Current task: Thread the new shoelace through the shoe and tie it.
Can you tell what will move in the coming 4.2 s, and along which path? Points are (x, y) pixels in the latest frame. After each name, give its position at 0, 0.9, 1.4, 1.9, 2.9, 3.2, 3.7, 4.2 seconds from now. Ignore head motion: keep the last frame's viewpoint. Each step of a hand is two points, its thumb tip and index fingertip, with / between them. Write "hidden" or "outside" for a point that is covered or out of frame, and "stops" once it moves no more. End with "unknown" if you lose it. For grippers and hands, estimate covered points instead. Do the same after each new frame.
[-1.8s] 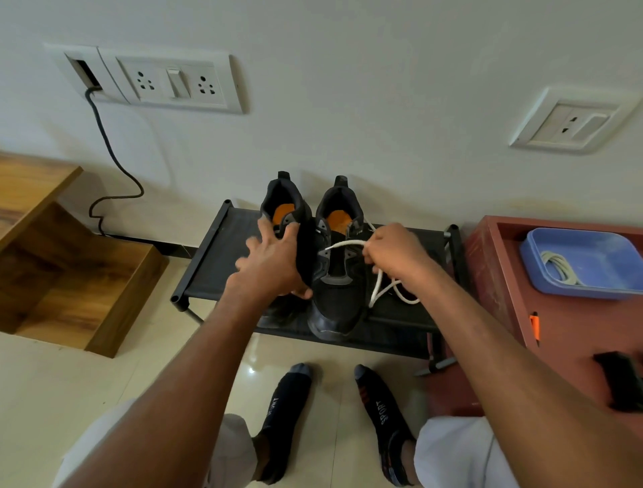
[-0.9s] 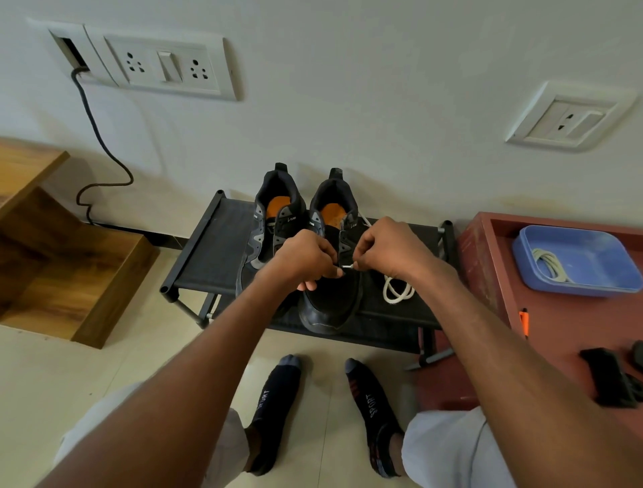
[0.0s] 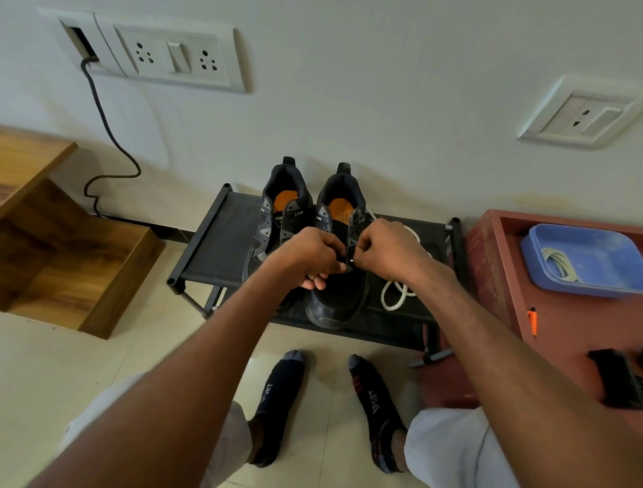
white shoelace: (395, 284) (401, 275) (396, 287) (393, 283) (359, 255) (351, 257) (369, 267) (402, 250)
left hand: (342, 264)/(348, 254) (336, 250)/(344, 251) (347, 259)/(345, 259) (348, 253)/(345, 257) (287, 177)/(290, 186) (319, 177)/(320, 188) (314, 223)/(338, 216) (309, 244)/(333, 235)
right hand: (355, 258)/(359, 264) (358, 258)/(335, 227) (369, 256)/(341, 226) (376, 252)/(357, 231) (382, 244)/(358, 243) (367, 238)/(344, 230) (352, 232)/(346, 233) (332, 254)/(331, 255)

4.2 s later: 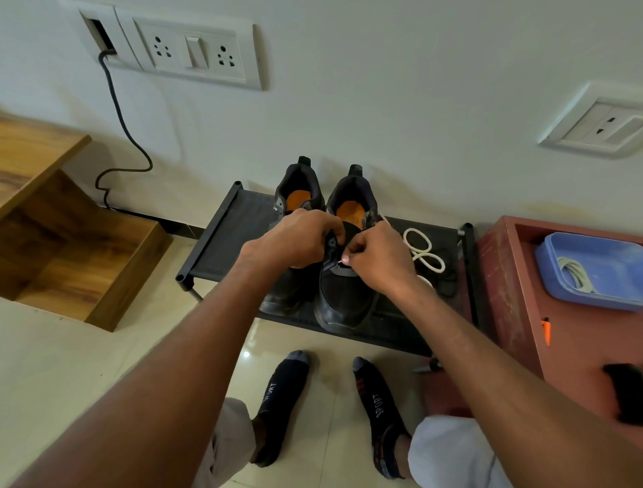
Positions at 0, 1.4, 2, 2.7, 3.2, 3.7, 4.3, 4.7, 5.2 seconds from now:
white shoelace: (414, 254) (416, 259) (411, 250) (419, 249) (415, 248) (398, 243) (413, 246) (404, 243) (338, 252)
left hand: (320, 245)/(345, 236) (318, 250)/(348, 235) (329, 266)/(325, 254) (323, 192)/(319, 195) (340, 262)/(329, 256) (310, 148)/(303, 161) (342, 245)/(328, 243) (337, 240)/(321, 231) (342, 199)/(332, 209)
right hand: (342, 255)/(341, 256) (341, 257)/(337, 254) (340, 271)/(339, 262) (345, 295)/(349, 234) (343, 293)/(345, 233) (350, 293)/(352, 229) (338, 298)/(350, 228) stops

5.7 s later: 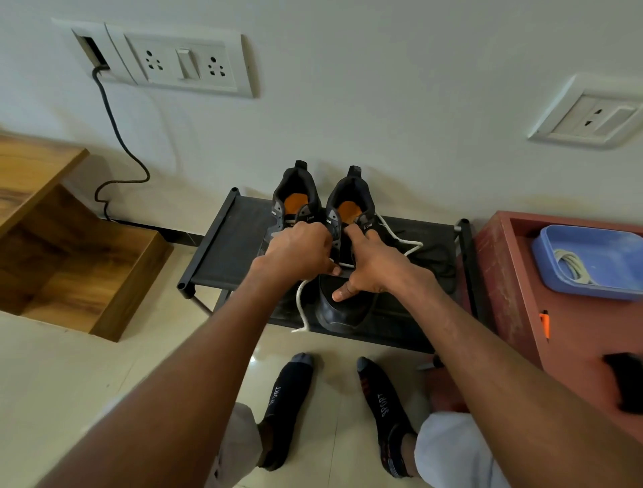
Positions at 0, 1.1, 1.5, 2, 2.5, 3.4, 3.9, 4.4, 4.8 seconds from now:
white shoelace: (337, 266) (339, 249) (353, 213) (395, 136) (426, 54) (354, 264) (376, 261) (381, 269) (379, 275)
black shoe with orange insole: (347, 252) (350, 269) (350, 269) (350, 269) (350, 269) (348, 258) stops
left hand: (339, 270)/(323, 260) (350, 136)/(341, 182) (382, 44)/(382, 102) unknown
right hand: (335, 301)/(342, 235) (359, 215)/(356, 240) (398, 122)/(381, 144) outside outside (359, 267)/(361, 253) (418, 256)/(423, 256) (401, 237)/(392, 236) (416, 157)/(408, 136)

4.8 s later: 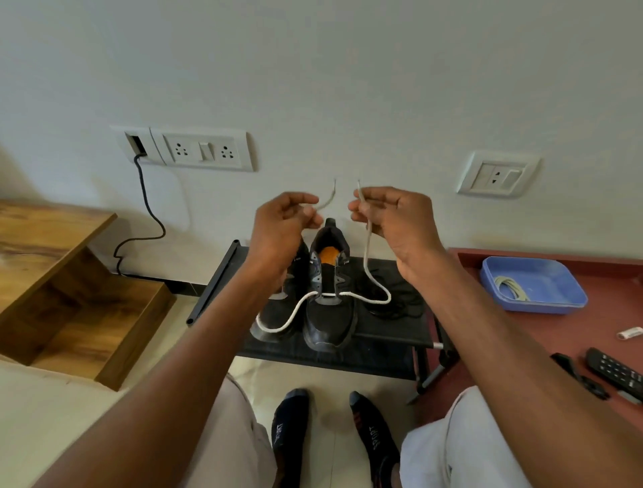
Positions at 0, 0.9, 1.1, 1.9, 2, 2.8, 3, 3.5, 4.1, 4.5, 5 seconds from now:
white shoelace: (347, 292) (336, 165) (330, 166) (323, 165) (324, 185) (328, 291) (329, 291) (325, 292) (322, 204) (339, 142) (340, 165)
left hand: (305, 211)/(315, 203) outside outside outside (276, 12)/(288, 25) (327, 300)/(312, 298) (319, 296)/(305, 293) (309, 281)/(302, 285) (326, 45)/(331, 52) outside outside
right hand: (364, 208)/(358, 195) outside outside outside outside (330, 293)/(329, 287) (328, 299)/(328, 287) (332, 294)/(331, 286) (337, 68)/(340, 69) outside outside

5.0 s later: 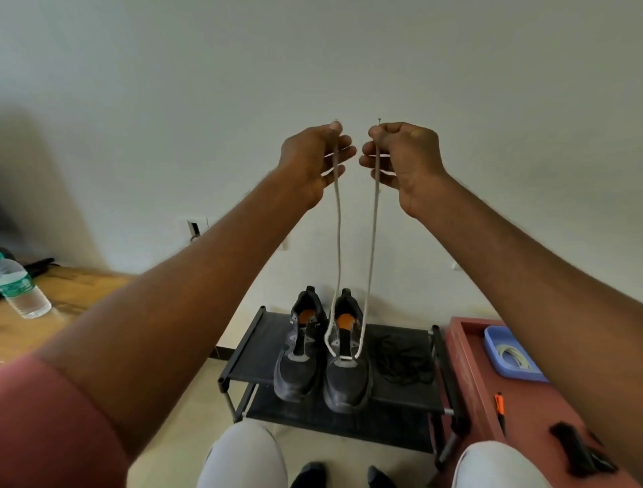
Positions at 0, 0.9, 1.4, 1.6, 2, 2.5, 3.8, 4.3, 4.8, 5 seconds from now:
white shoelace: (354, 257) (331, 356) (326, 365) (326, 364) (327, 361) (327, 362) (321, 365) (327, 348) (330, 344) (326, 352)
left hand: (340, 132)/(343, 135) (322, 338)/(335, 327) (329, 346)/(343, 332) (326, 344)/(343, 330) (321, 345)/(340, 330) (322, 346)/(329, 327) (341, 347)/(333, 346) (326, 295)/(319, 304) (328, 296)/(326, 305) (322, 307)/(319, 310)
right hand: (375, 133)/(370, 135) (346, 341)/(345, 342) (344, 347)/(340, 345) (344, 346)/(339, 343) (342, 348)/(338, 347) (341, 349)/(337, 348) (335, 375)/(341, 339) stops

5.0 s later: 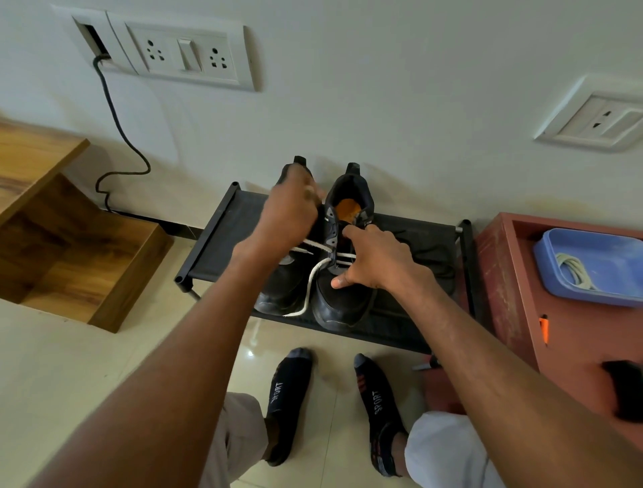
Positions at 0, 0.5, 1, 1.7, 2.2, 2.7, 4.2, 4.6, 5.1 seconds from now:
white shoelace: (320, 256) (322, 244) (319, 264) (313, 280) (350, 266) (359, 256) (315, 258) (321, 259) (313, 261)
left hand: (317, 191)/(312, 194) (304, 173)/(306, 179) (327, 238)/(317, 242) (304, 235)/(313, 236) (293, 238)/(299, 236) (364, 185)/(363, 215) (359, 230)/(352, 217) (355, 241)/(348, 236) (347, 230)/(344, 232)
right hand: (331, 287)/(342, 234) (331, 287)/(344, 234) (332, 287)/(344, 243) (312, 260)/(325, 262) (361, 216)/(362, 217) (377, 195)/(374, 200) (365, 221)/(354, 215) (367, 227)/(361, 225) (370, 226)/(354, 215)

